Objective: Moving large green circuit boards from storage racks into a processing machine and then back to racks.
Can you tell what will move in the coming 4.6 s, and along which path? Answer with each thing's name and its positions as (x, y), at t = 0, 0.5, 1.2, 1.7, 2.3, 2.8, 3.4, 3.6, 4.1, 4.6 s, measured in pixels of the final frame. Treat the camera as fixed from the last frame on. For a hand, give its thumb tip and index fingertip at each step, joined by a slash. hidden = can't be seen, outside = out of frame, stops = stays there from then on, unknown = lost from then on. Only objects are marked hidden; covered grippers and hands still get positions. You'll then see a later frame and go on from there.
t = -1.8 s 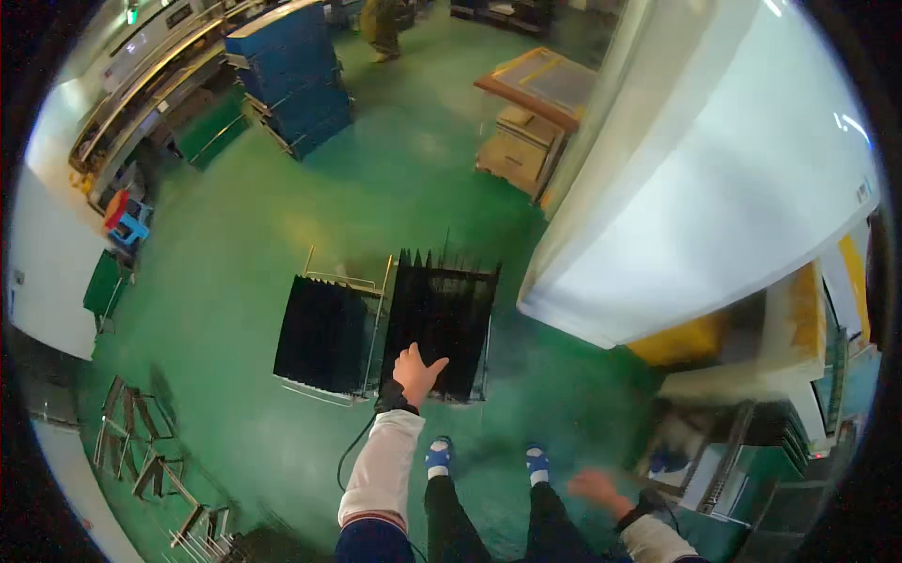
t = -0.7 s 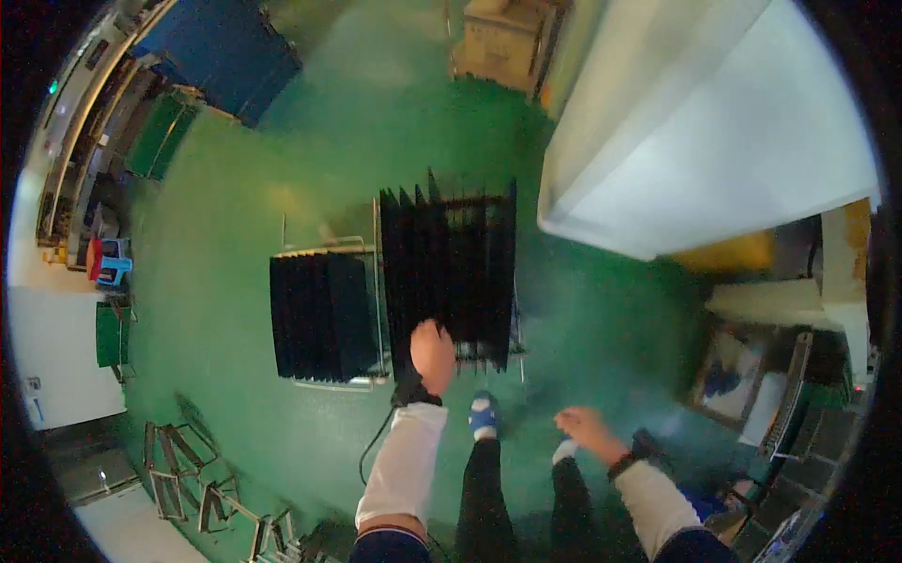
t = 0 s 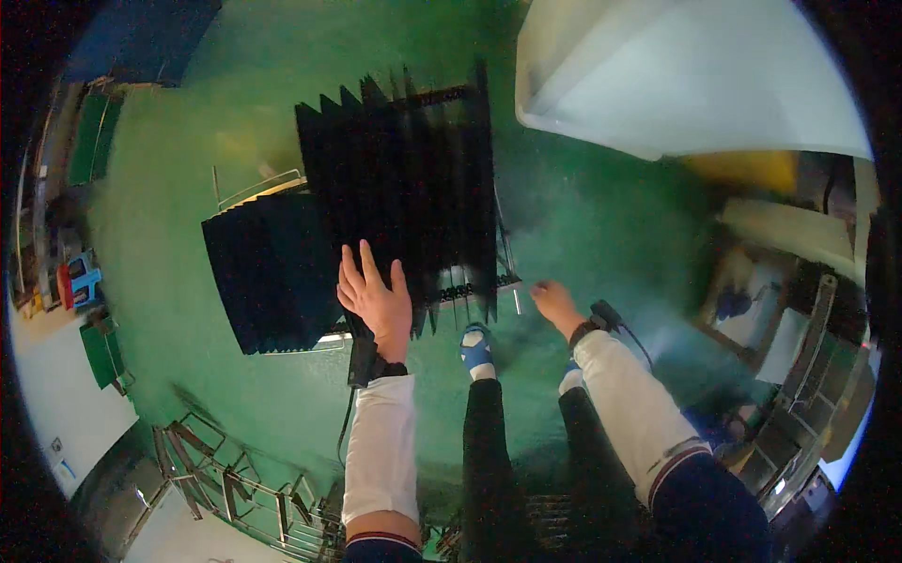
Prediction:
large metal rack of dark boards: (406, 208) (393, 209) (468, 220) (544, 255) (664, 287) (717, 290) (678, 277) stops
small metal rack of dark boards: (272, 273) (272, 273) (272, 273) (272, 273) (272, 273) (272, 273) (272, 273) (272, 273) (271, 255) (319, 250)
left hand: (394, 264)/(366, 245) (399, 269)/(364, 248) (453, 305)/(424, 297) (557, 336)/(538, 324) (703, 341)/(694, 322) (712, 348)/(713, 324) (397, 323)/(393, 323) (334, 335)/(339, 336) (349, 326)/(346, 326) (392, 322)/(397, 325)
right hand: (532, 291)/(536, 295) (502, 277)/(505, 275) (548, 299)/(549, 288) (604, 336)/(602, 328) (670, 365)/(667, 360) (644, 415)/(643, 410) (582, 414)/(581, 410) (543, 390)/(540, 391) (514, 353)/(513, 356) (487, 327)/(486, 330)

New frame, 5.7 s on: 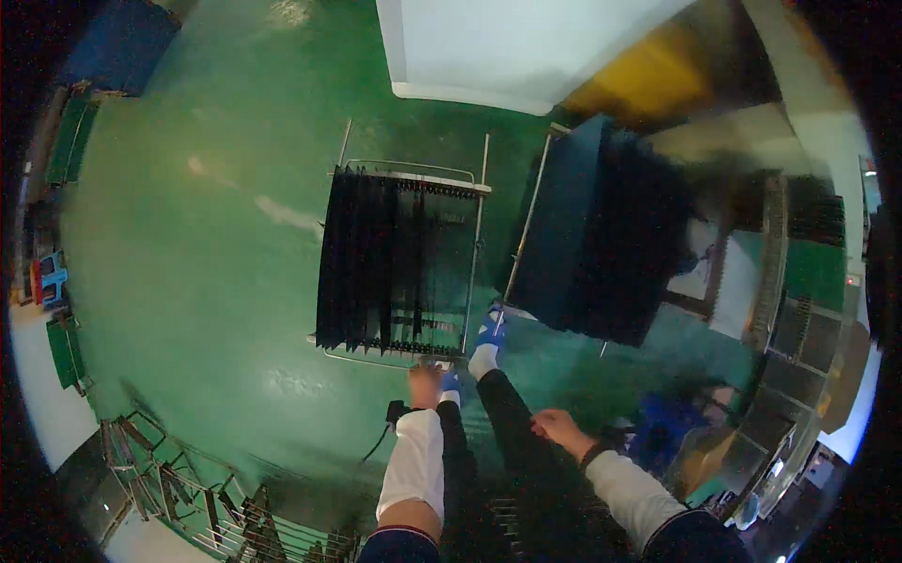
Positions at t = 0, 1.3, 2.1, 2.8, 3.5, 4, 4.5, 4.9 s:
small metal rack of dark boards: (397, 263) (419, 276) stops
large green circuit board: hidden (835, 315) (868, 319) hidden (860, 196) (859, 190) (863, 188) (859, 178)
left hand: (432, 363)/(432, 364) (597, 461)/(588, 450) (569, 466)/(565, 457) (633, 427)/(625, 427) (668, 425)/(661, 419) (662, 417)/(660, 408) (686, 418)/(677, 414) (690, 422)/(682, 418)
right hand: (540, 420)/(537, 423) (839, 321)/(849, 310) unknown

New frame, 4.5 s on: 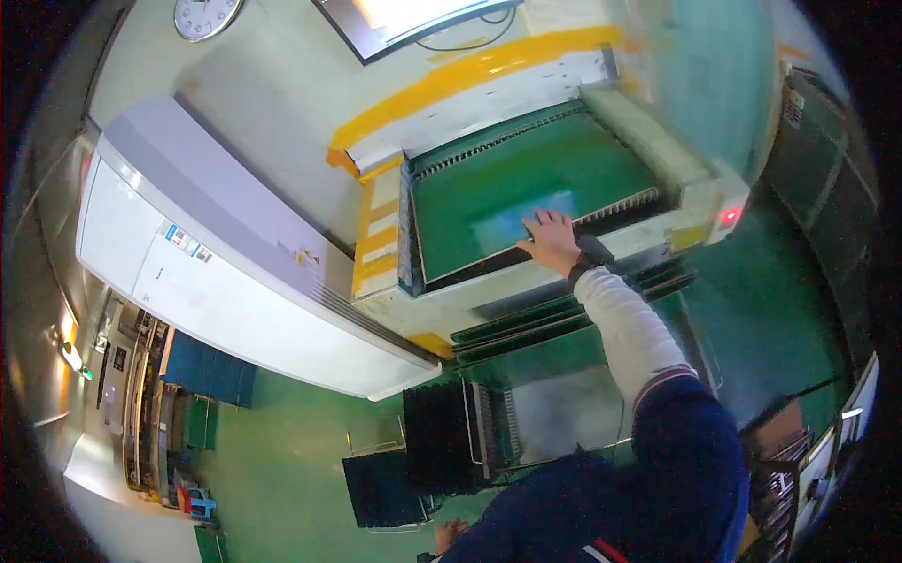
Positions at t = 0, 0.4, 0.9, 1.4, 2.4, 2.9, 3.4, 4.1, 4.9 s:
large green circuit board: (528, 193) (529, 185) (521, 178) (509, 148) stops
large green circuit board: (543, 359) (543, 359) (543, 359) (543, 359) (543, 359) (527, 360) (563, 233) (545, 320) (555, 263)
left hand: (459, 523)/(460, 521) (463, 525)/(463, 524) (458, 503)/(458, 502) (456, 500)/(457, 500) (476, 560)/(477, 559) (474, 553)/(478, 554) (476, 535)/(481, 535) (475, 537)/(478, 537) (480, 515)/(485, 517)
right hand: (525, 243)/(528, 219) (524, 232)/(528, 209) (522, 231)/(527, 208) (565, 337)/(566, 304) (578, 345)/(575, 330) (574, 306)/(576, 290) (723, 223)/(722, 215) (667, 332)/(663, 334) (622, 309)/(622, 316)

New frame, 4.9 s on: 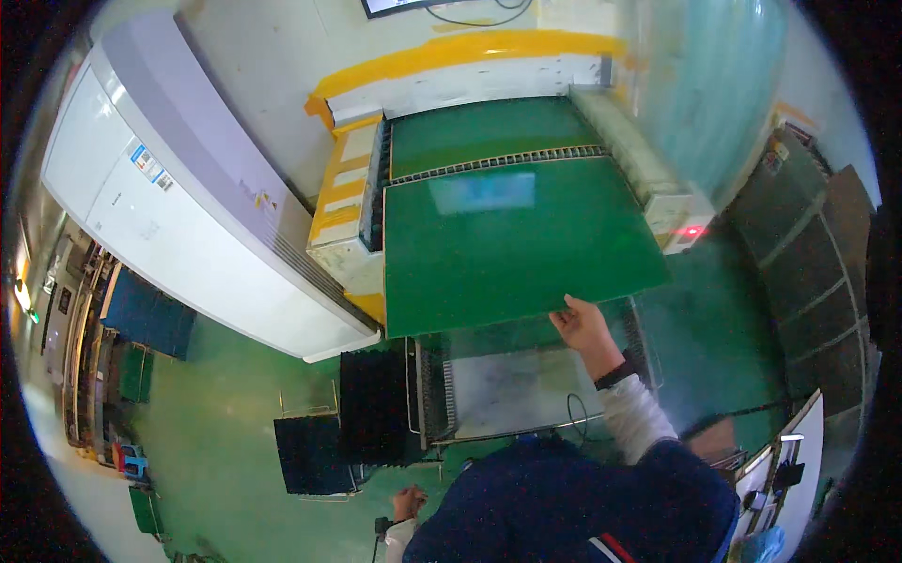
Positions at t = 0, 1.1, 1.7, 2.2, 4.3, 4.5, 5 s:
large green circuit board: (514, 242) (512, 224) (516, 216) (516, 211) (490, 191) stops
left hand: (413, 486)/(417, 488) (424, 486)/(427, 489) (430, 487)/(431, 487) (430, 484)/(431, 484) (433, 489)/(436, 490) (436, 487)/(438, 486) (475, 499)/(472, 497)
right hand: (571, 295)/(571, 301) (560, 274)/(558, 278) (557, 265)/(555, 269) (554, 259)/(552, 265) (529, 303)/(530, 297) (533, 321)/(536, 305) (535, 314)/(537, 302)

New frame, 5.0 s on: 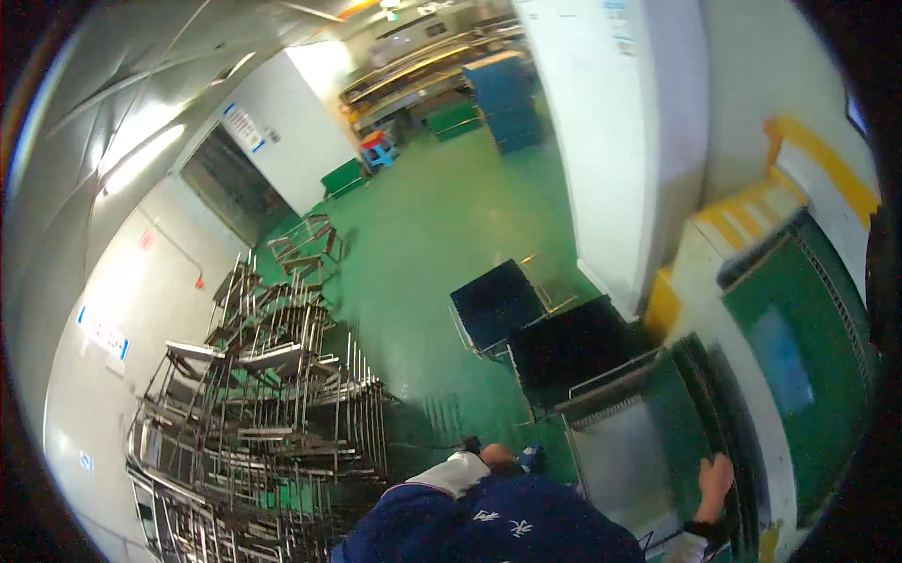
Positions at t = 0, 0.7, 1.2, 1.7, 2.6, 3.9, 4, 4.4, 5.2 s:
left hand: (509, 462)/(511, 459) (528, 452)/(524, 452) (503, 455)/(495, 459) (489, 450)/(487, 456) stops
right hand: (708, 463)/(718, 460) (720, 455)/(737, 449) (726, 455)/(741, 450) (740, 452)/(749, 451) (736, 449)/(748, 442) stops

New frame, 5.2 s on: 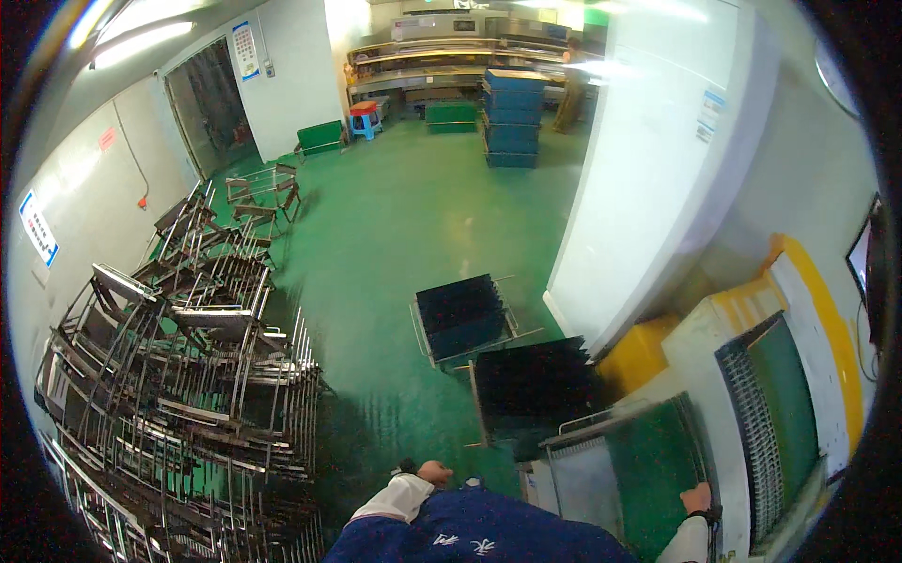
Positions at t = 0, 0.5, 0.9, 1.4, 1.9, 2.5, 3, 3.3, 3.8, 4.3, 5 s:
left hand: (451, 473)/(444, 477) (453, 472)/(446, 477) (454, 472)/(448, 476) (454, 472)/(447, 476) (455, 472)/(447, 475) (453, 472)/(447, 476) (455, 471)/(448, 476) (455, 471)/(448, 476) (453, 471)/(447, 475) (454, 474)/(449, 479) (472, 483)/(465, 488)

